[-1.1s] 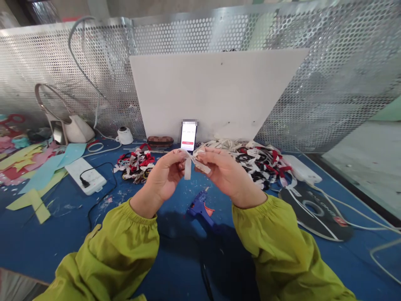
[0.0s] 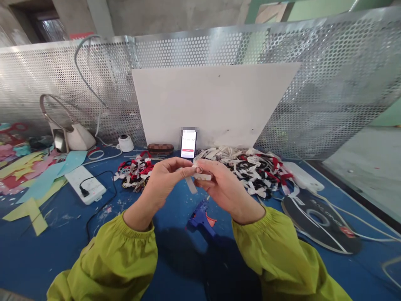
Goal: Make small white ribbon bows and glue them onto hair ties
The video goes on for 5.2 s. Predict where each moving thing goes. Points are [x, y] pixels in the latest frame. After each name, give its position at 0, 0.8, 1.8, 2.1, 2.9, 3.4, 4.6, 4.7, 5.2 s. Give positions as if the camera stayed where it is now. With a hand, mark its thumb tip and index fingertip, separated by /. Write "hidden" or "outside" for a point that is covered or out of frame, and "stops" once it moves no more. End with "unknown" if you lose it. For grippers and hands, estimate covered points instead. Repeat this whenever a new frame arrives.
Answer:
white ribbon bow: [195, 173] [185, 165] [186, 162] [188, 164] [191, 168] [192, 170] [191, 177] [188, 175] [187, 174]
black hair tie: hidden hidden hidden hidden hidden [305, 131] [207, 161] [206, 162] [195, 162]
left hand: [198, 167]/[194, 167] [190, 161]/[185, 164] [193, 159]/[187, 165] [192, 160]/[188, 162] [190, 163]/[192, 165] [193, 163]/[192, 167] [199, 163]/[197, 172] [200, 166]/[197, 171] [203, 169]/[196, 170]
right hand: [197, 158]/[197, 168] [186, 169]/[188, 175] [189, 171]/[195, 179] [265, 150]/[260, 153] [268, 162]/[266, 164] [296, 139]/[300, 129] [209, 152]/[206, 152] [208, 153]/[205, 153] [208, 152]/[205, 156]

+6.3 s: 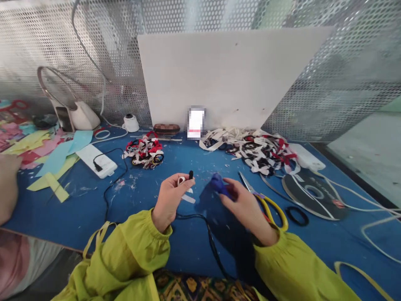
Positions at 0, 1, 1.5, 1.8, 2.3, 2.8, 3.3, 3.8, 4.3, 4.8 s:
white ribbon bow: [184, 186] [194, 195] [194, 195] [194, 195] [193, 195] [193, 195] [193, 195] [192, 195] stops
black hair tie: [191, 175] [201, 185] stops
blue hot glue gun: [221, 186] [240, 207] [241, 211] [242, 211] [243, 213] [244, 214] [240, 210] [240, 202] [237, 196] [237, 197]
left hand: [199, 179]/[194, 181] [206, 192]/[206, 187] [206, 192]/[205, 187] [206, 193]/[205, 187] [205, 192]/[205, 187] [205, 192]/[205, 187] [204, 192]/[205, 187] [204, 192]/[204, 186] [204, 190]/[204, 183] [205, 189]/[200, 180]
right hand: [220, 193]/[219, 182] [225, 212]/[228, 217] [224, 217]/[228, 220] [224, 218]/[229, 222] [224, 219]/[230, 227] [224, 220]/[229, 228] [224, 218]/[229, 225] [230, 205]/[232, 224] [234, 197]/[233, 219] [225, 203]/[226, 205]

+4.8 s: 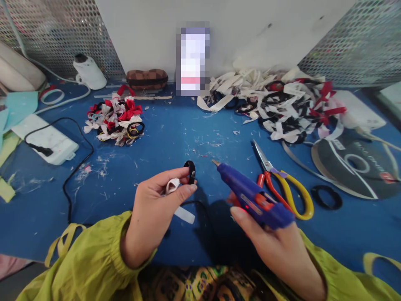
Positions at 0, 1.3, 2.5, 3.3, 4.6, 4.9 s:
white ribbon bow: [175, 191] [193, 207] [209, 193] [222, 197] [220, 203] [219, 203]
black hair tie: [190, 173] hidden [200, 178] [209, 186] [208, 188] [207, 189]
blue hot glue gun: [254, 199] [216, 175] stops
left hand: [198, 184]/[190, 168] [174, 174]/[203, 171] [212, 201]/[198, 171] [217, 201]/[213, 190] [214, 209]/[222, 206] [213, 208]/[223, 207]
right hand: [230, 205]/[231, 203] [196, 206]/[200, 200] [216, 195]/[214, 199] [224, 197]/[227, 200] [222, 199]/[231, 207] [220, 199]/[230, 208]

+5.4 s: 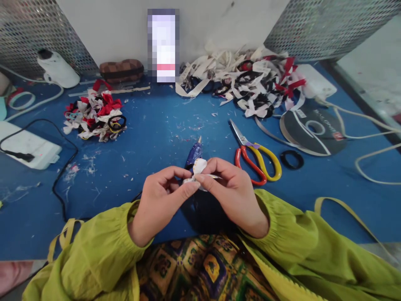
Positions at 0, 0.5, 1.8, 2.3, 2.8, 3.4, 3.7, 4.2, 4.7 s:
white ribbon bow: [198, 174] [199, 182] [190, 184] [190, 189] [194, 188] [193, 188] [196, 187] [198, 185] [198, 185]
left hand: [196, 180]/[193, 180] [197, 182]/[194, 189] [198, 184]/[191, 189] [195, 190]/[188, 191] [199, 184]/[189, 188] [199, 189]/[191, 191] [200, 182]/[193, 188] [186, 167]/[180, 185] [190, 172]/[184, 183]
right hand: [195, 175]/[204, 182] [204, 168]/[200, 167] [192, 179]/[190, 183] [191, 181]/[197, 189] [198, 178]/[202, 187] [195, 181]/[201, 189] [199, 179]/[203, 188] [203, 175]/[207, 186] [201, 175]/[206, 187]

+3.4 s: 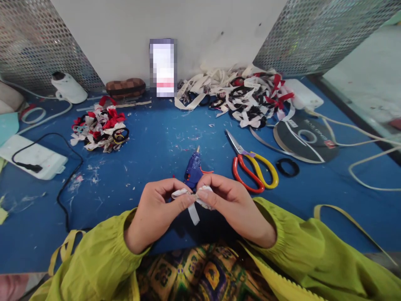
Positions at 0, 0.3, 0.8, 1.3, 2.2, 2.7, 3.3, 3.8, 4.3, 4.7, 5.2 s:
white ribbon bow: [193, 196] [196, 196] [197, 194] [198, 193] [192, 193] [196, 197] [197, 197] [199, 202] [193, 193] [190, 186] [186, 185]
left hand: [199, 197]/[191, 199] [199, 191]/[193, 196] [186, 176]/[181, 193] [190, 181]/[185, 191] [195, 191]/[189, 199] [199, 196]/[193, 200] [201, 197]/[198, 201] [203, 201]/[201, 208] [195, 192]/[193, 200] [190, 181]/[193, 190] [191, 183]/[188, 187]
right hand: [195, 189]/[201, 197] [198, 187]/[203, 196] [202, 183]/[206, 195] [200, 183]/[205, 195] [201, 190]/[204, 189] [208, 187]/[201, 185] [208, 192]/[210, 200] [211, 191]/[212, 202] [205, 194]/[200, 183] [201, 184]/[201, 178] [199, 191]/[201, 202]

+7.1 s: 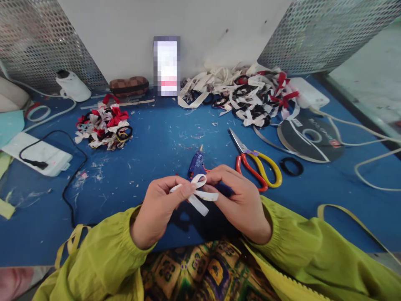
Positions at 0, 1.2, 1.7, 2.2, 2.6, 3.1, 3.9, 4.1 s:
white ribbon bow: [195, 189] [199, 182] [204, 177] [193, 185] [194, 184] [191, 188] [197, 175] [195, 183]
left hand: [198, 182]/[193, 198] [175, 168]/[185, 160] [175, 166]/[181, 173] [196, 184]/[191, 189] [198, 184]/[192, 187] [195, 181]/[192, 188] [197, 179]/[196, 182] [198, 182]/[195, 193]
right hand: [205, 184]/[201, 187] [207, 182]/[206, 182] [206, 180]/[209, 183] [201, 186]/[200, 189] [201, 186]/[199, 188] [198, 189]/[198, 194] [201, 183]/[205, 187] [199, 187]/[200, 191]

